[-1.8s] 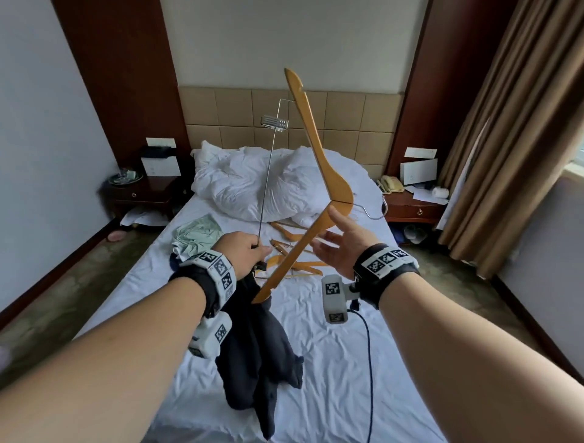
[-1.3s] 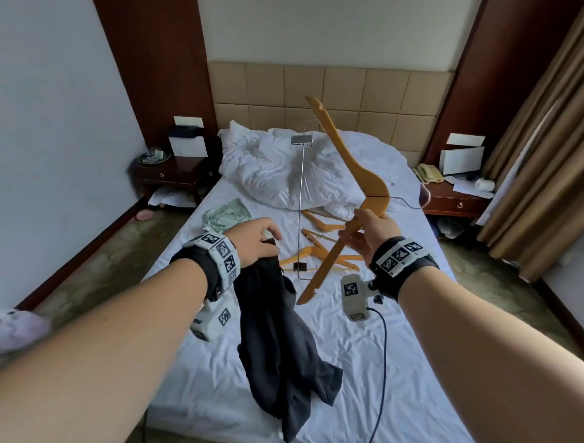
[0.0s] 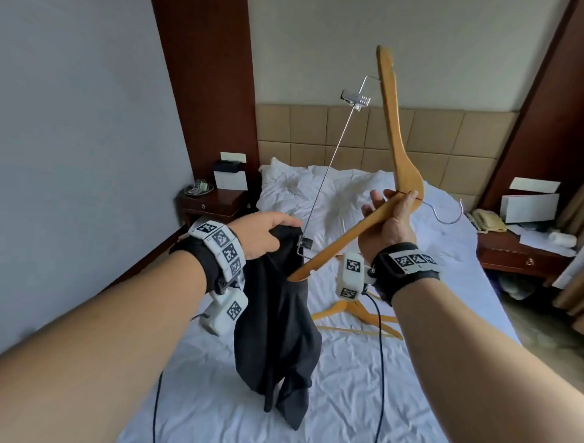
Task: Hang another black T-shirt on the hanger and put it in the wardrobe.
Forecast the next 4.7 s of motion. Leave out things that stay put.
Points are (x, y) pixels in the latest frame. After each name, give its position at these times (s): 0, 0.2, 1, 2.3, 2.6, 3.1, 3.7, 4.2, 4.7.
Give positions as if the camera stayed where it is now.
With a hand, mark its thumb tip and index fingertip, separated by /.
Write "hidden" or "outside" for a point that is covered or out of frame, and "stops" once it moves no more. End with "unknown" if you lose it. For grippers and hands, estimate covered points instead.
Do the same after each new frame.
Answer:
wooden hanger with metal clips: (404, 187) (403, 181) (403, 175) (365, 210) (377, 209) (395, 205) (358, 226) (288, 253) (215, 258)
black T-shirt: (276, 324) (299, 317) (338, 317) (332, 282) (341, 287) (356, 289) (300, 312) (271, 364) (237, 367)
left hand: (272, 248)/(307, 229) (289, 236)/(320, 219) (340, 246)/(338, 235) (282, 228)/(295, 211) (269, 240)/(293, 215) (260, 230)/(291, 215) (228, 233)/(221, 247) (244, 262)/(240, 270) (198, 286)/(189, 290)
right hand: (411, 190)/(385, 195) (409, 185)/(383, 188) (403, 176)/(385, 187) (368, 231)/(375, 223) (385, 232)/(389, 217) (406, 228)/(413, 213) (376, 253)/(384, 238) (310, 272)/(314, 263) (285, 272)/(281, 261)

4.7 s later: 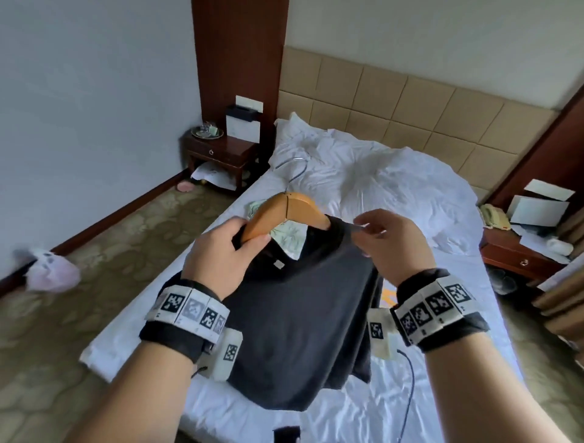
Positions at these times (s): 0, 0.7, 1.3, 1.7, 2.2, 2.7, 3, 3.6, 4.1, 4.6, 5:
wooden hanger with metal clips: (287, 207) (86, 310) outside hidden outside hidden hidden hidden hidden hidden hidden
black T-shirt: (301, 320) (179, 391) outside outside outside outside hidden hidden hidden hidden outside
left hand: (267, 234)/(253, 236) (67, 379)/(43, 372) outside unknown
right hand: (356, 234)/(354, 222) (205, 276)/(201, 271) outside outside outside outside unknown

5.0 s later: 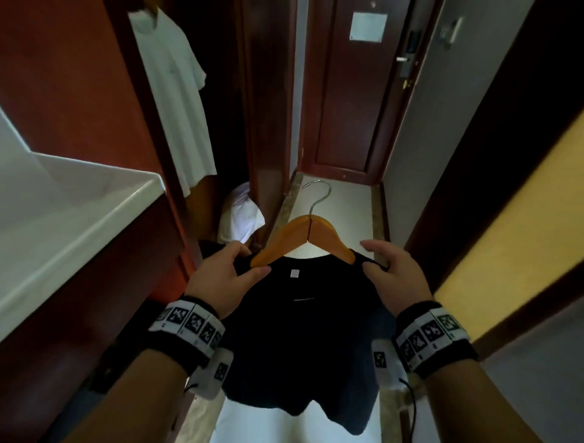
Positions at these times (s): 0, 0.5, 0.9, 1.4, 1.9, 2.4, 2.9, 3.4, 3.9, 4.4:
wooden hanger with metal clips: (308, 231) (306, 162) (309, 105) (281, 66) (225, 13) outside outside outside stops
black T-shirt: (301, 333) (307, 250) (312, 194) (290, 146) (238, 101) (200, 67) (182, 54) (170, 68) (168, 72) (175, 82)
left hand: (269, 267)/(251, 264) (281, 193)/(270, 190) (290, 132)/(285, 135) (266, 91)/(259, 94) (211, 39)/(203, 45) (168, 13)/(152, 11) (139, 15)/(122, 18) (128, 36)/(123, 43) (123, 32)/(119, 41) (128, 36)/(124, 44)
right hand: (365, 265)/(359, 243) (355, 193)/(353, 187) (349, 132)/(347, 129) (304, 89)/(305, 88) (244, 40)/(246, 45) (206, 12)/(208, 19) outside/(177, 3) (162, 14)/(158, 15) (164, 21)/(167, 23) (168, 19)/(174, 23)

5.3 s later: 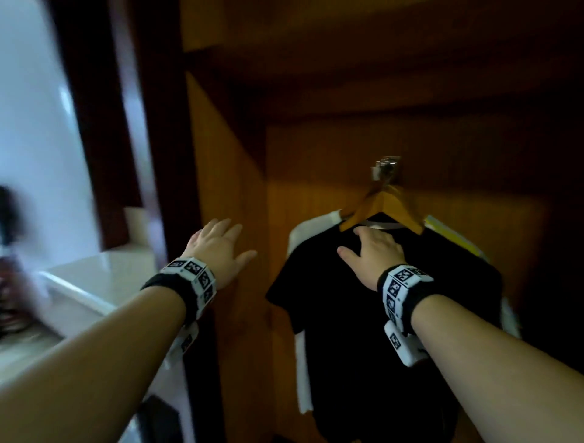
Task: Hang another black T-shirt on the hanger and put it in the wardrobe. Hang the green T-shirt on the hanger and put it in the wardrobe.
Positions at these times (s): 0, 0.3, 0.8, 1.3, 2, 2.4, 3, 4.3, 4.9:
left hand: (256, 246)/(239, 218) (98, 253)/(80, 222) outside outside outside outside outside unknown
right hand: (340, 247)/(355, 234) (199, 236)/(218, 217) outside outside outside outside outside outside outside

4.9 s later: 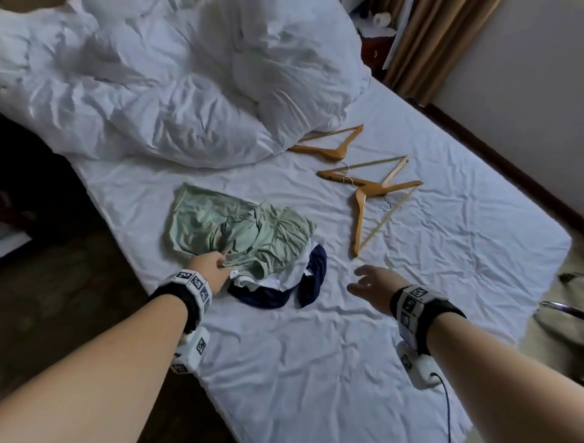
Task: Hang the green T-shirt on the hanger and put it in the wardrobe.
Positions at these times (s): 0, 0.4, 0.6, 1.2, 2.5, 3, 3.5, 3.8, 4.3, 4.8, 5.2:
light green T-shirt: (242, 230) (242, 230) (238, 233) (238, 226) outside outside outside outside (575, 406) (512, 352) (489, 329)
left hand: (228, 269)/(226, 266) (217, 275)/(214, 266) (217, 277)/(210, 276) (233, 254)/(224, 259) unknown
right hand: (347, 286)/(354, 273) (298, 281)/(305, 277) (287, 280)/(292, 274) (294, 287)/(300, 291) outside outside outside outside outside (577, 258)/outside (511, 232)/(521, 232)

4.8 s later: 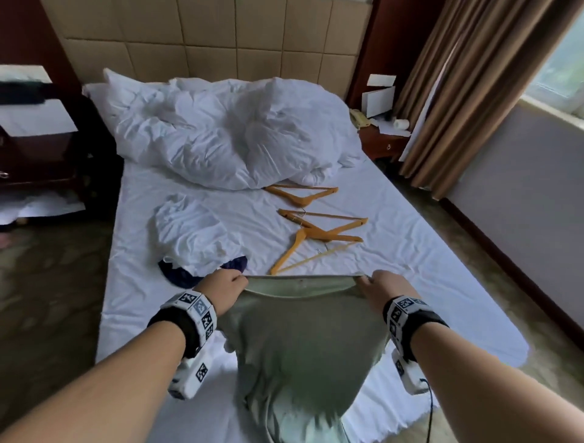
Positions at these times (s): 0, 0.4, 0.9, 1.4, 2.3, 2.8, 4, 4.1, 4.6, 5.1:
light green T-shirt: (301, 352) (314, 337) (332, 322) (325, 319) (323, 323) (328, 324) (393, 341) (406, 332) (412, 352) (384, 357)
wooden hanger with wooden bar: (306, 235) (306, 235) (306, 235) (306, 235) (312, 234) (349, 203) (413, 180) (407, 195) (381, 247) (377, 250)
left hand: (243, 279)/(232, 292) (274, 280)/(267, 287) (301, 277)/(298, 284) (282, 290)/(279, 299) (280, 300)/(280, 309) (307, 269)/(302, 277) (408, 237)/(410, 248) (436, 237)/(423, 243) (385, 284)/(409, 280) (336, 290)/(339, 283)
right hand: (360, 275)/(372, 291) (355, 264)/(370, 270) (350, 272)/(367, 273) (335, 242)/(343, 232) (328, 266)/(330, 268) (328, 246)/(329, 249) (380, 264)/(384, 264) (389, 275)/(394, 275) (396, 320)/(399, 307) (387, 309)/(387, 297)

